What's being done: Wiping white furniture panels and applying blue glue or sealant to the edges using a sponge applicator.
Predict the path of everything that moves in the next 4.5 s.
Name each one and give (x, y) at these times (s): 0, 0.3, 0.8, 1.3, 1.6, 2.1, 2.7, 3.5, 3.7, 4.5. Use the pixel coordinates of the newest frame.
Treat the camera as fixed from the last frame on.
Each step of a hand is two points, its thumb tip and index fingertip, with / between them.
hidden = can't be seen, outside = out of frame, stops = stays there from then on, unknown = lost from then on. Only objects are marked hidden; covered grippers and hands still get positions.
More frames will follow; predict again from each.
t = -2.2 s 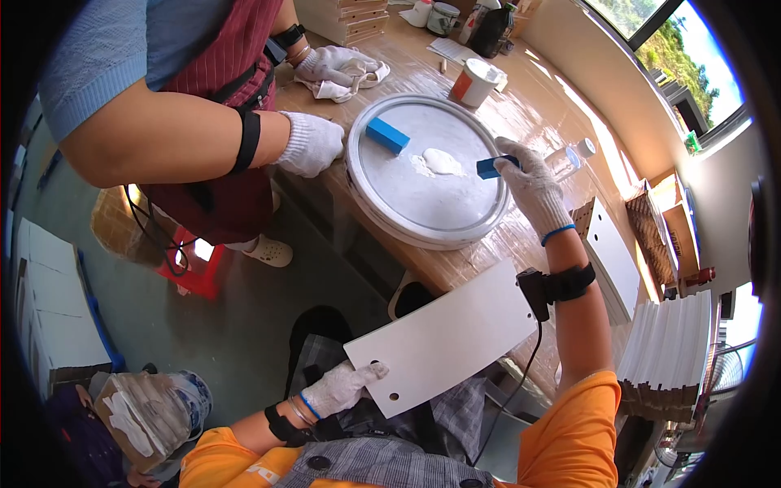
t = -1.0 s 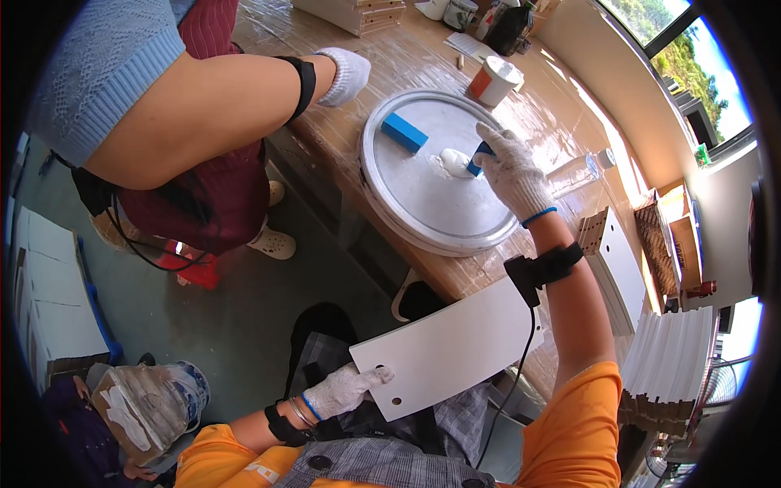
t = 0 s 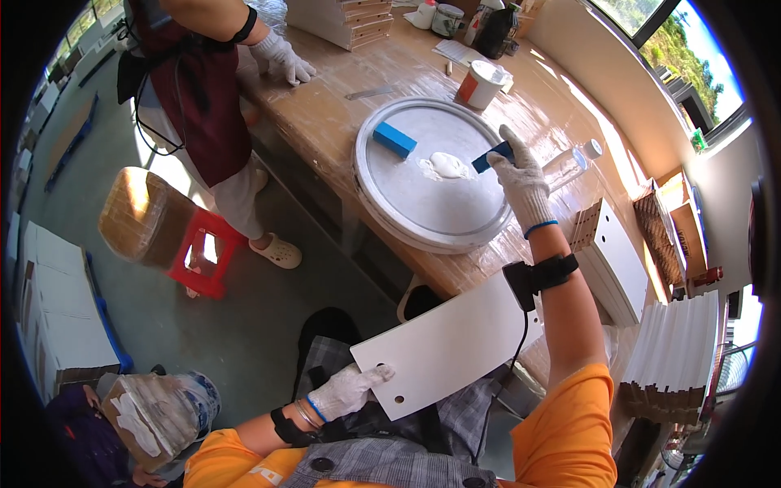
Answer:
white furniture panel with holes and a groove: (448, 344) (451, 339) (447, 339) (445, 339) (444, 337) (445, 338) (444, 339) (446, 341) (448, 345) (464, 380)
blue sponge applicator block: (493, 156) (540, 212) (546, 262) (541, 271) (542, 271) (541, 268) (540, 269) (586, 322) (579, 339) (566, 378)
left hand: (388, 370)/(397, 361) (386, 374)/(394, 359) (375, 369)/(383, 359) (373, 372)/(380, 359) (371, 373)/(378, 360) (374, 371)/(381, 359) (374, 373)/(381, 361) (377, 372)/(385, 362) (378, 377)/(388, 362) (418, 414)/(421, 383)
right hand: (492, 159)/(498, 137) (559, 211)/(542, 198) (546, 265)/(561, 233) (540, 279)/(553, 244) (539, 282)/(553, 246) (540, 277)/(550, 242) (538, 279)/(553, 245) (593, 324)/(596, 303) (594, 341)/(585, 324) (577, 380)/(570, 365)

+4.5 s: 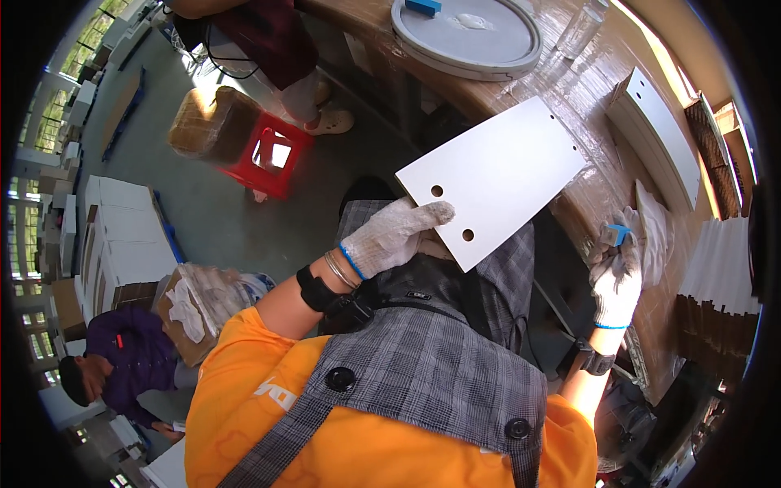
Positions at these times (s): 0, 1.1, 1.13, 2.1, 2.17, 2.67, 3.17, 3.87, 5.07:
white furniture panel with holes and a groove: (497, 178) (497, 195) (498, 195) (500, 211) stops
blue sponge applicator block: (617, 234) (627, 223) (626, 222) (590, 139) (588, 141) (590, 142) (591, 141) (588, 141) (586, 119)
left hand: (447, 204)/(456, 191) (424, 230)/(403, 172) (424, 229)/(410, 175) (428, 232)/(434, 223) (427, 232)/(434, 223) (426, 234)/(432, 223) (425, 235)/(431, 225) (426, 233)/(433, 227) (429, 229)/(436, 221)
right hand: (629, 236)/(621, 221) (643, 234)/(635, 211) (640, 233)/(632, 210) (596, 154)/(599, 122) (596, 154)/(598, 123) (598, 159)/(602, 127) (594, 157)/(600, 126) (591, 157)/(597, 126) (592, 131)/(590, 96)

